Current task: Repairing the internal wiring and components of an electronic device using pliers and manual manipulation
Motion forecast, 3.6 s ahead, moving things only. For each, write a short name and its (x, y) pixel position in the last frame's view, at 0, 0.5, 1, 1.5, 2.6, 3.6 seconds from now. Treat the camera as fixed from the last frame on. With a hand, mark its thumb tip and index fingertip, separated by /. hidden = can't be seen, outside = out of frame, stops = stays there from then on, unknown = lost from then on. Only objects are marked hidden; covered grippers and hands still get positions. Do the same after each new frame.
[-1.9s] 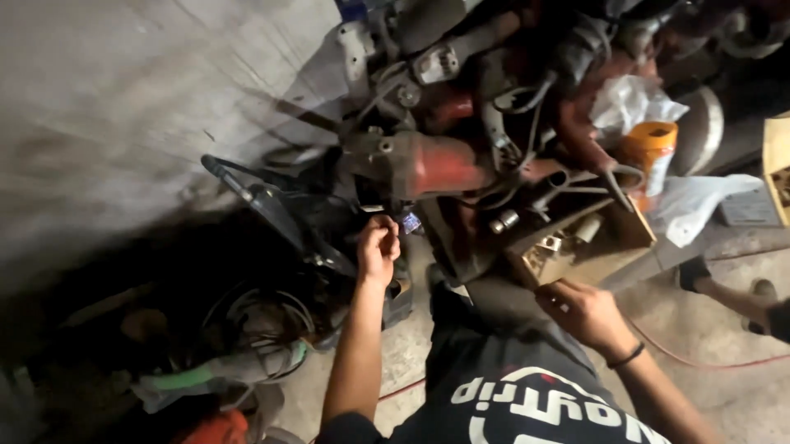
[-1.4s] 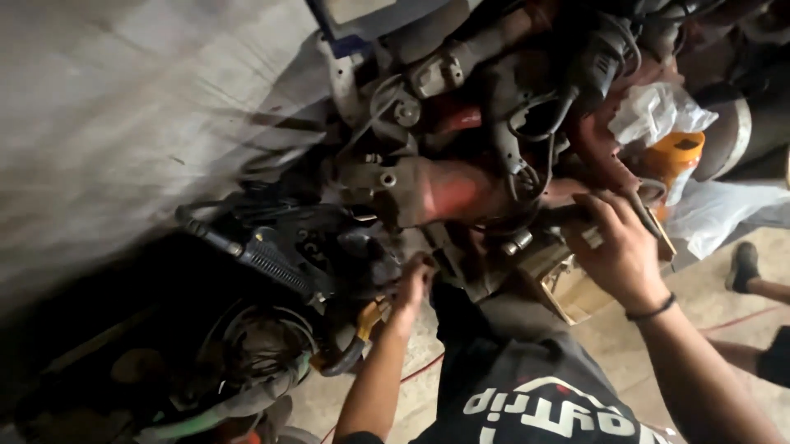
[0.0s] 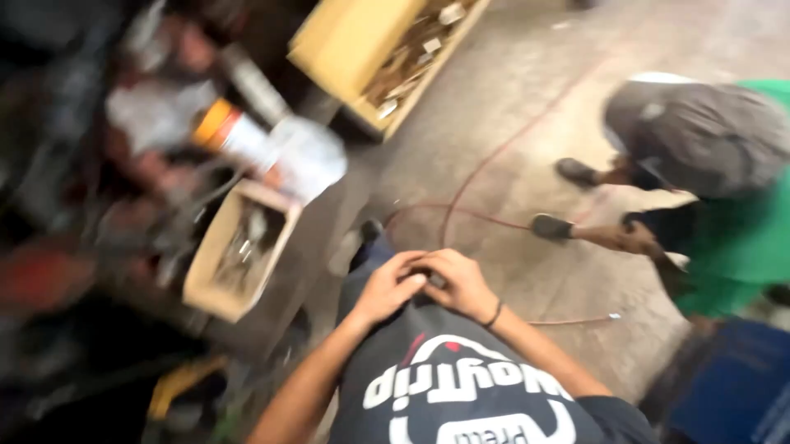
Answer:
small metal bolt: hidden hidden (522, 50) outside outside outside
left hand: (428, 279)/(428, 253) (428, 153)/(435, 139) (507, 70)/(507, 63) outside outside outside
right hand: (417, 282)/(412, 266) (433, 147)/(433, 132) (553, 34)/(545, 19) outside outside outside

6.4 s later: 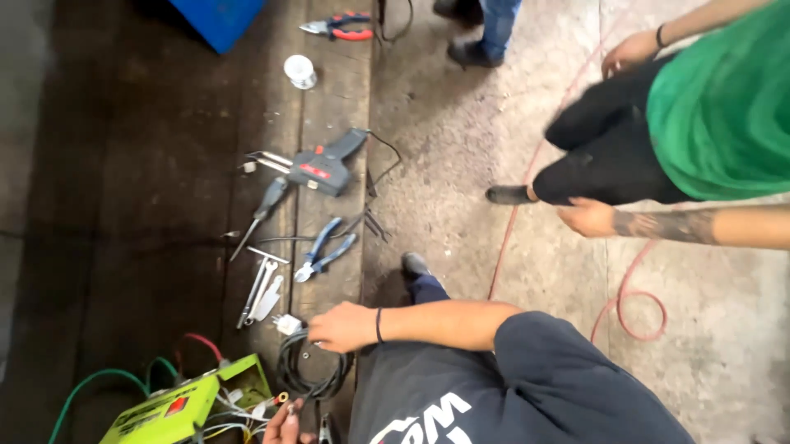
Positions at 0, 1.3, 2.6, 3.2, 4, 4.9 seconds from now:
small metal bolt: (293, 407) (296, 401) (273, 413) (277, 427) (295, 400) (301, 402)
left hand: (292, 419)/(290, 404) (297, 409)/(293, 399) (278, 419)/(275, 414) (278, 432)/(274, 426) (301, 413)/(293, 400) (300, 416)/(297, 399)
right hand: (319, 347)/(312, 340) (303, 379)/(296, 372) (498, 266)/(492, 260) (487, 273)/(476, 271) (342, 356)/(336, 347) (322, 382)/(321, 376)

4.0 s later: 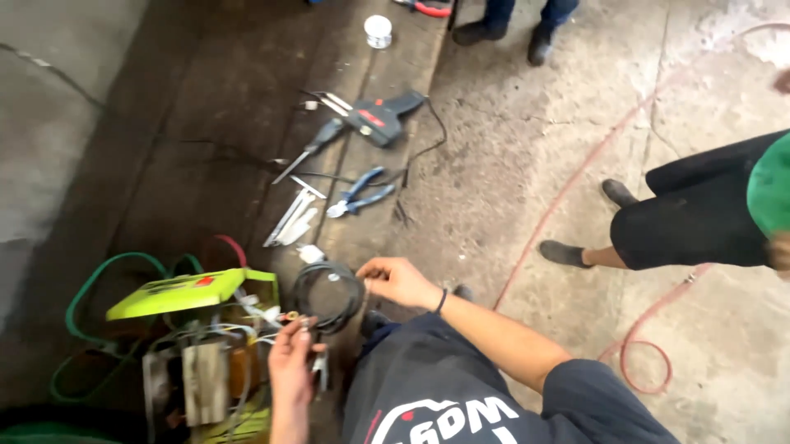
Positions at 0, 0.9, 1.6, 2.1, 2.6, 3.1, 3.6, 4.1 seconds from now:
small metal nut: (332, 277) (332, 277) (332, 277) (332, 277) (327, 290) (322, 303) (316, 318) (305, 323)
right hand: (362, 284)/(358, 277) (334, 310)/(335, 305) (324, 304)/(321, 300) (322, 276)/(319, 269) (333, 285)/(332, 281) (314, 321)/(313, 314) (309, 321)/(312, 315) (299, 327)/(291, 320)

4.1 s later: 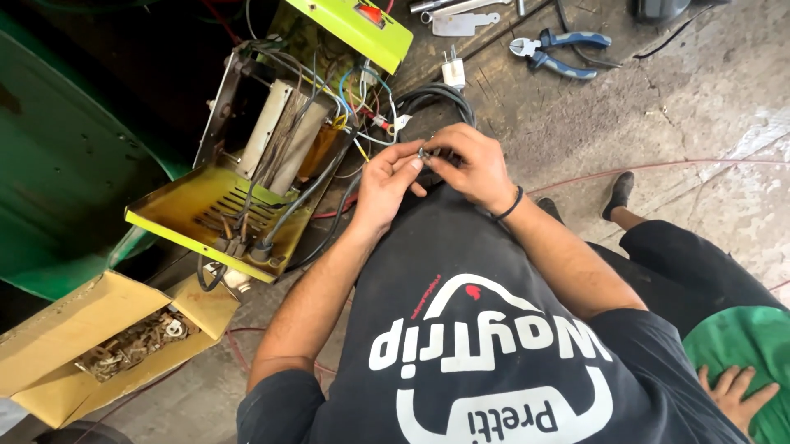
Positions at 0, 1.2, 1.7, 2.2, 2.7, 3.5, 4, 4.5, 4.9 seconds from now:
small metal bolt: (422, 153) (424, 149) (424, 148) (425, 148) (424, 149) (414, 183) (420, 169) stops
left hand: (419, 162)/(422, 141) (418, 159)/(422, 139) (419, 159)/(421, 139) (417, 159)/(420, 139) (418, 159)/(421, 139) (403, 190)/(410, 174) (411, 178)/(419, 158) stops
right hand: (427, 156)/(426, 143) (436, 159)/(439, 144) (423, 157)/(435, 147) (428, 148)/(448, 165) (429, 179)/(430, 153) (439, 196)/(436, 184) (408, 208)/(406, 189) (410, 201)/(408, 180) (418, 181)/(423, 153)

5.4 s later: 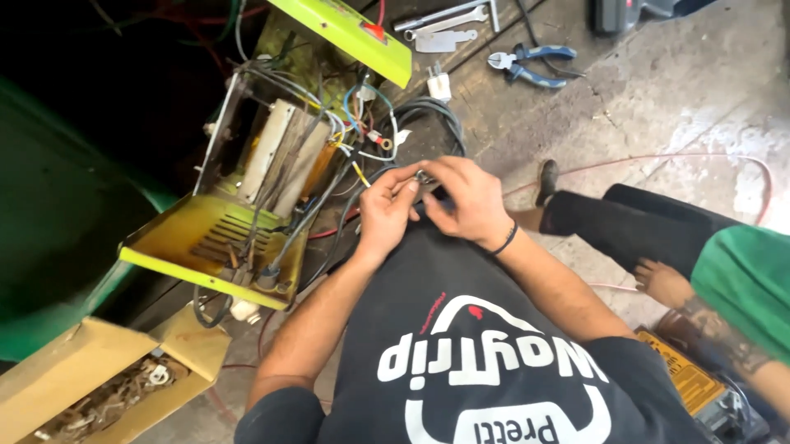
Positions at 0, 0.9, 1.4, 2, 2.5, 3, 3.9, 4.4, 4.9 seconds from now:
small metal nut: hidden hidden (429, 170) (432, 177) hidden hidden (425, 173) (431, 149) (434, 150)
right hand: (422, 196)/(423, 166) (423, 182)/(441, 180) (435, 185)/(428, 183) (430, 186)/(436, 178) (433, 185)/(425, 176) (432, 157)/(427, 143) (427, 184)/(426, 169) (436, 158)/(434, 145) (388, 139)/(384, 134)

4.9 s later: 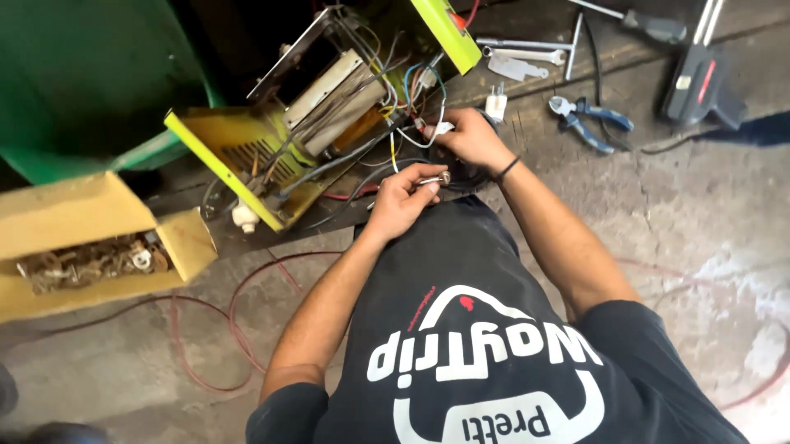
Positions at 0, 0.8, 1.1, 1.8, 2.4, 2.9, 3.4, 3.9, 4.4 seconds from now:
small metal bolt: (439, 179) (446, 147) stops
red wire with ring terminal: (428, 131) (455, 138) (455, 136) (445, 141) (446, 132) (449, 131) (449, 131) (443, 136) (445, 136)
left hand: (435, 185)/(443, 166) (442, 155)/(444, 143) (443, 151)/(444, 141) (441, 158)/(442, 147) (440, 152)/(450, 154) (442, 150)/(447, 158) (438, 141)/(444, 154) (432, 143)/(434, 157) (437, 145)/(446, 154)
right hand: (426, 131)/(424, 127) (455, 143)/(451, 134) (457, 142)/(453, 129) (452, 152)/(453, 144) (445, 143)/(451, 131) (450, 143)/(451, 130) (449, 138)/(450, 129) (444, 149)/(450, 137) (442, 147)/(451, 136)

